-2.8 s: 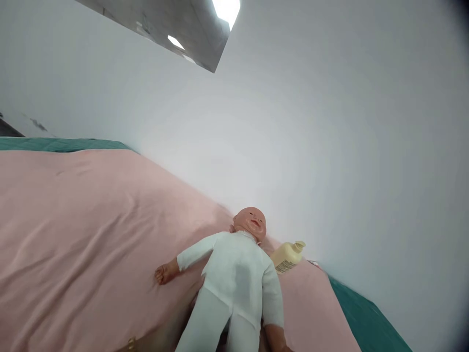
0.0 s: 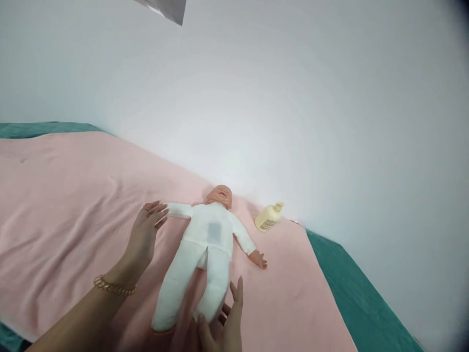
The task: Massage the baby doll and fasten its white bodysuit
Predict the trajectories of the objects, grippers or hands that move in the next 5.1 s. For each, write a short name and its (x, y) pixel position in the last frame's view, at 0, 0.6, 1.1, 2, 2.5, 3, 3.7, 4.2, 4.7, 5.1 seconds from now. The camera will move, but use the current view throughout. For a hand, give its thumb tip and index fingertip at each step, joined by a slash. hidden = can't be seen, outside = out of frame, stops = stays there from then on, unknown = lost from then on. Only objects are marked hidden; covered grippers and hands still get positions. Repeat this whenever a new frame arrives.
left hand: (165, 212)/(161, 204) (215, 186)/(213, 186) (223, 182)/(221, 187) stops
right hand: (204, 308)/(239, 282) (237, 193)/(241, 194) unknown

